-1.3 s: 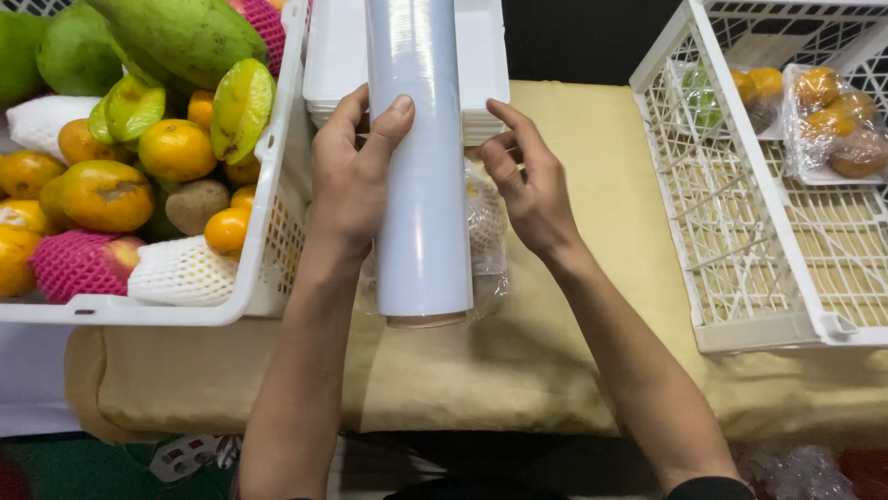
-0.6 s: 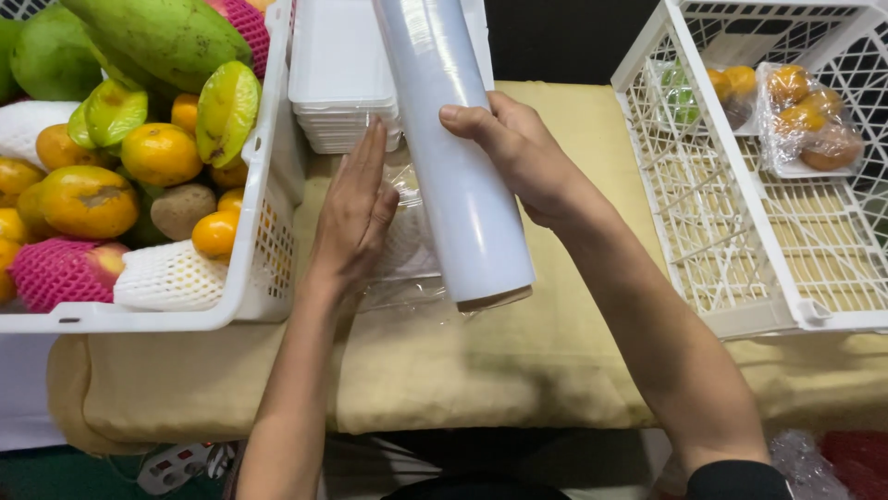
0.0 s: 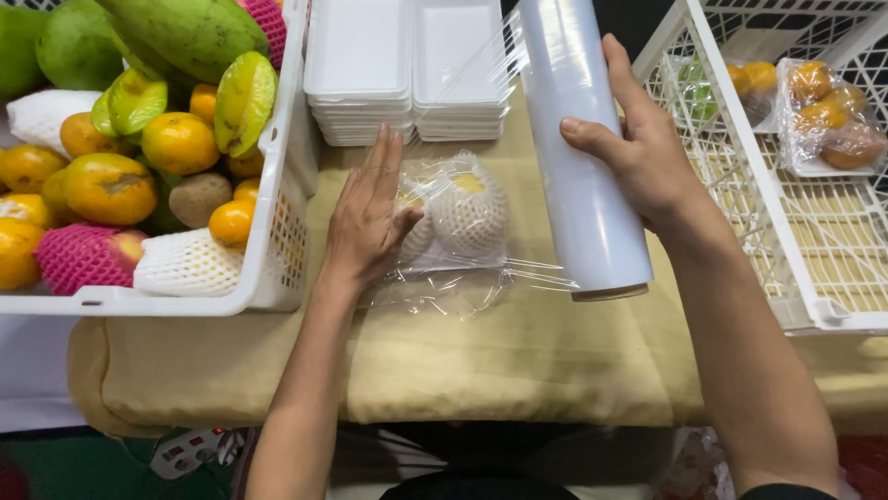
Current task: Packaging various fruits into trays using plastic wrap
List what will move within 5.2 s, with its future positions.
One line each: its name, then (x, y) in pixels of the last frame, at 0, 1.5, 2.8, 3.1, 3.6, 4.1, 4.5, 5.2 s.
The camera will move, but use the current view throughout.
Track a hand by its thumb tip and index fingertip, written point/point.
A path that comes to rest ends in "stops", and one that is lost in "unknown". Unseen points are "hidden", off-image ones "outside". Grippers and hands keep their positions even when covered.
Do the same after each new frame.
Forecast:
roll of plastic wrap: (580, 139) (598, 217) (628, 211) (634, 212) (648, 211) stops
left hand: (418, 214)/(397, 135) (531, 229)/(523, 164) (559, 218)/(543, 160) (580, 244)/(582, 176) (577, 247)/(582, 190) (594, 229)/(605, 201) (592, 227)/(598, 204) (578, 219)/(604, 185)
right hand: (571, 122)/(610, 37) (592, 182)/(590, 147) (621, 192)/(631, 137) (612, 191)/(619, 147) (636, 199)/(623, 165) (621, 212)/(619, 204) (615, 218)/(617, 215) (616, 223)/(622, 226)

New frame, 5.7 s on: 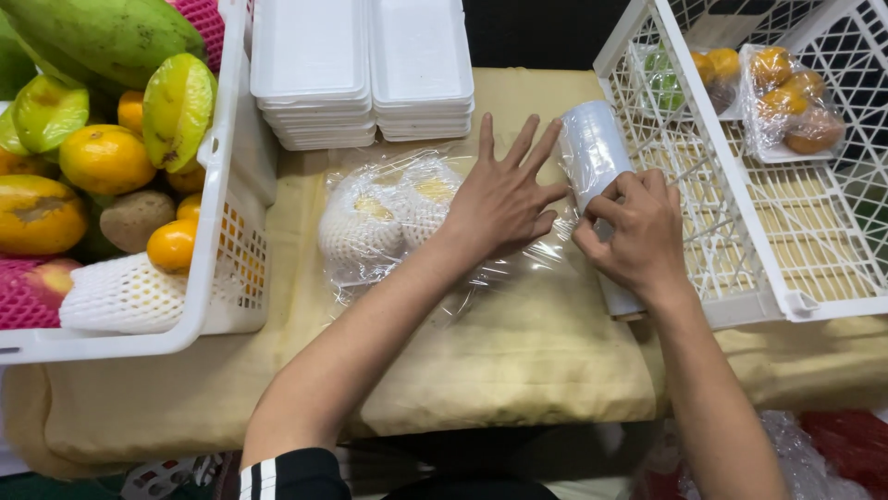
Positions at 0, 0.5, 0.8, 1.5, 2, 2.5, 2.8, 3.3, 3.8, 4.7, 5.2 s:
left hand: (554, 214)/(555, 194) (554, 216)/(581, 177) (558, 217)/(563, 204) (565, 238)/(555, 235) (574, 244)/(566, 237) (581, 250)/(568, 244) (574, 268)/(567, 261) (589, 266)/(583, 250) (593, 299)/(576, 287) (540, 212)/(559, 177) (512, 187)/(527, 180)
right hand: (588, 220)/(597, 224) (583, 203)/(580, 201) (580, 208)/(574, 207) (578, 207)/(572, 203) (576, 211)/(572, 204) (571, 211)/(565, 203) (577, 206)/(568, 199) (575, 208)/(567, 201) (573, 211)/(567, 205) (581, 222)/(595, 180) (571, 179)/(582, 185)

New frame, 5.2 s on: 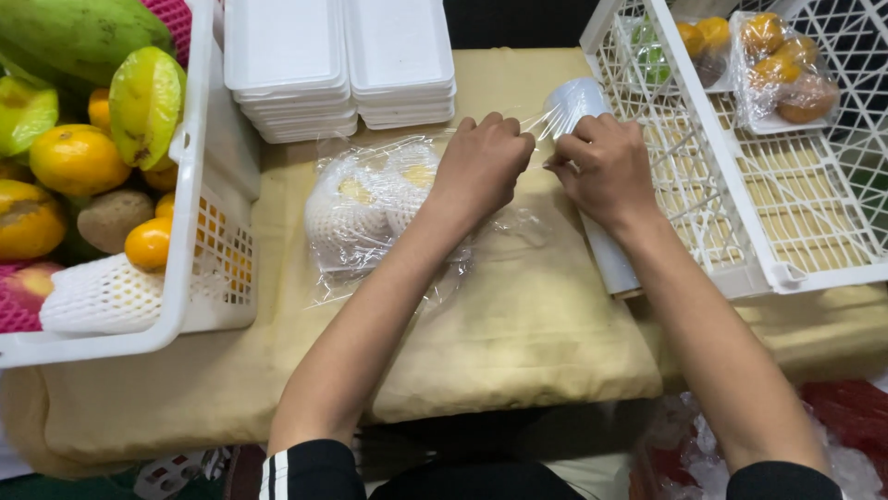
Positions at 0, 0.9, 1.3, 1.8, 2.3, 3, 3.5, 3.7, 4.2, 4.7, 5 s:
left hand: (499, 170)/(514, 162) (527, 155)/(542, 141) (521, 150)/(516, 145) (526, 142)/(538, 143) (527, 162)/(531, 171) (554, 165)/(546, 164) (545, 198)/(519, 204) (560, 172)/(528, 176) (481, 141)/(502, 133) (485, 139)/(511, 127) (516, 117)/(522, 129)
right hand: (558, 160)/(569, 165) (568, 153)/(577, 156) (565, 156)/(573, 169) (572, 147)/(563, 152) (578, 152)/(560, 176) (573, 149)/(568, 159) (568, 141)/(569, 152) (555, 159)/(559, 155) (572, 132)/(559, 148) (585, 150)/(576, 142) (573, 130)/(552, 132)

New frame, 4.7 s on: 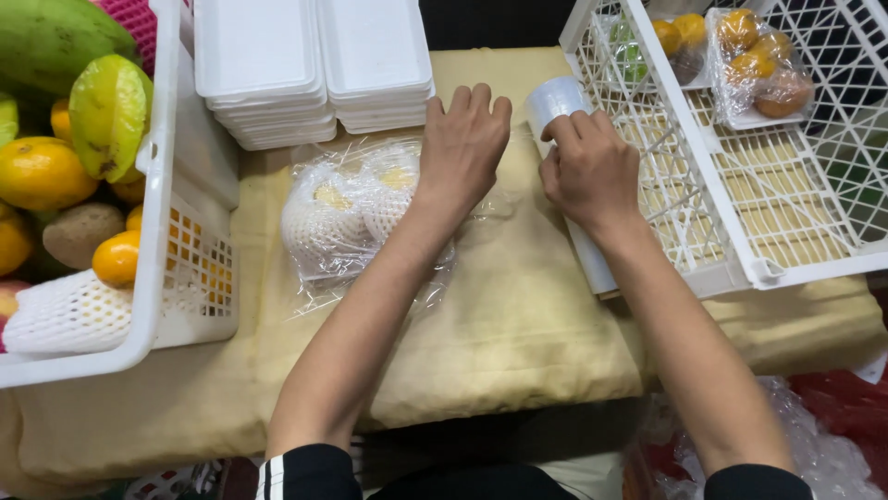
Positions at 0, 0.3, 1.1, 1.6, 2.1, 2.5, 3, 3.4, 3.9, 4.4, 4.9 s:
white tray of two foam-netted pears: (362, 210) (362, 210) (362, 210) (362, 210) (362, 210) (362, 210) (362, 210) (362, 210) (360, 200) (382, 211) (415, 174)
left hand: (465, 140)/(490, 127) (496, 117)/(502, 129) (476, 137)/(490, 99) (477, 84)/(491, 82) (486, 49)/(478, 44) (487, 121)/(460, 85) (462, 124)/(450, 122) (425, 121)/(424, 122) (422, 115)/(417, 127) (414, 88)/(399, 104) (362, 40)/(352, 51)
right hand: (564, 149)/(556, 141) (552, 128)/(532, 131) (526, 159)/(544, 111) (542, 99)/(536, 114) (513, 125)/(526, 65) (477, 177)/(491, 188) (494, 212)/(487, 227) (497, 224)/(501, 234) (492, 224)/(486, 233) (490, 209)/(485, 212) (528, 104)/(515, 124)

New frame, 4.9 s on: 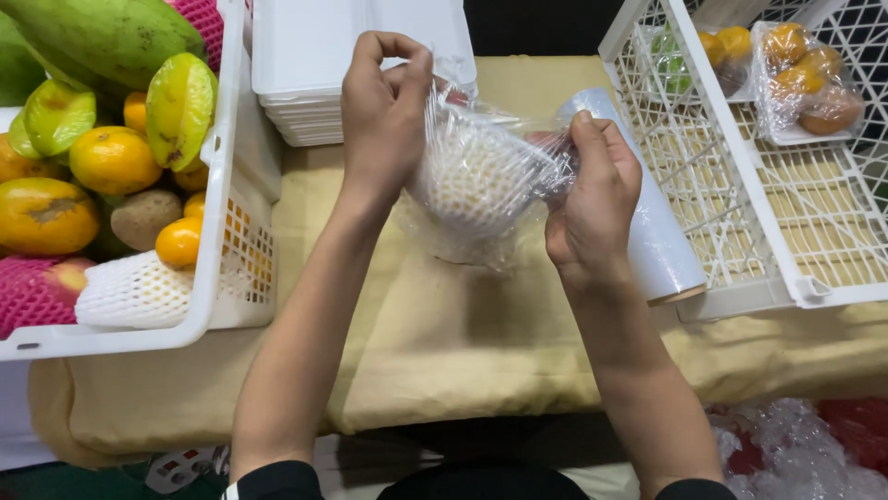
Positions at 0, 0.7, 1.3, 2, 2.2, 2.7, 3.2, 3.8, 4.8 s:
white tray of two foam-netted pears: (475, 181) (469, 191) (465, 186) (461, 188) (458, 184) (463, 185) (461, 173) (449, 214) (453, 231)
left hand: (427, 51)/(416, 61) (426, 94)/(459, 71) (407, 105)/(431, 106) (404, 114)/(448, 115) (400, 109)/(443, 113) (414, 106)/(445, 119) (344, 51)/(382, 67) (406, 145)/(408, 158) (412, 154)/(409, 176)
right hand: (581, 116)/(567, 136) (576, 111)/(569, 145) (535, 140)/(547, 126) (506, 157)/(507, 148) (509, 160)/(504, 152) (409, 223)/(439, 99) (450, 179)/(472, 94) (509, 233)/(503, 159) (496, 199)/(494, 177)

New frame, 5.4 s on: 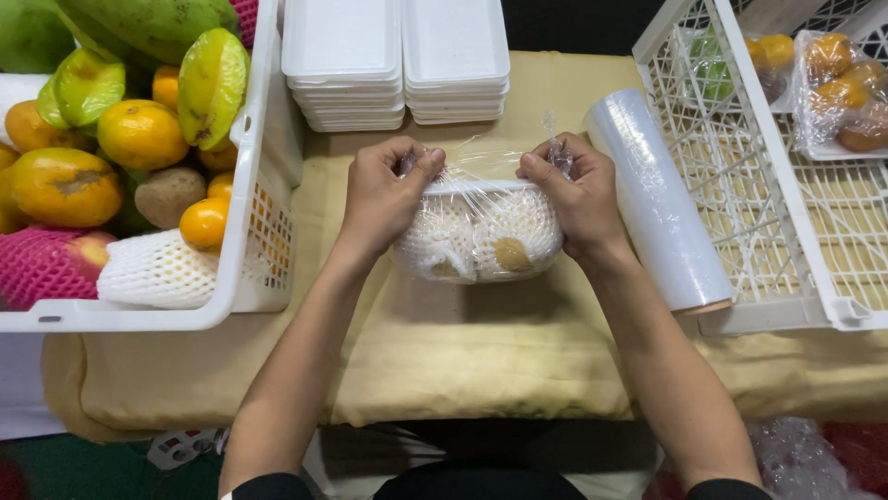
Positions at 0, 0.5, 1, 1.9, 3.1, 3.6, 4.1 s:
white tray of two foam-netted pears: (477, 228) (477, 226) (471, 226) (468, 220) (486, 190) (503, 196) (510, 197)
left hand: (442, 151)/(437, 172) (440, 144)/(439, 165) (437, 165)/(453, 160) (426, 129)/(440, 201) (431, 139)/(424, 157) (423, 165)/(433, 166) (449, 190)/(447, 197)
right hand: (524, 155)/(531, 162) (530, 186)/(546, 110) (487, 190)/(484, 182) (464, 203)/(467, 170) (528, 192)/(522, 127) (562, 178)/(537, 113) (574, 171)/(536, 116)

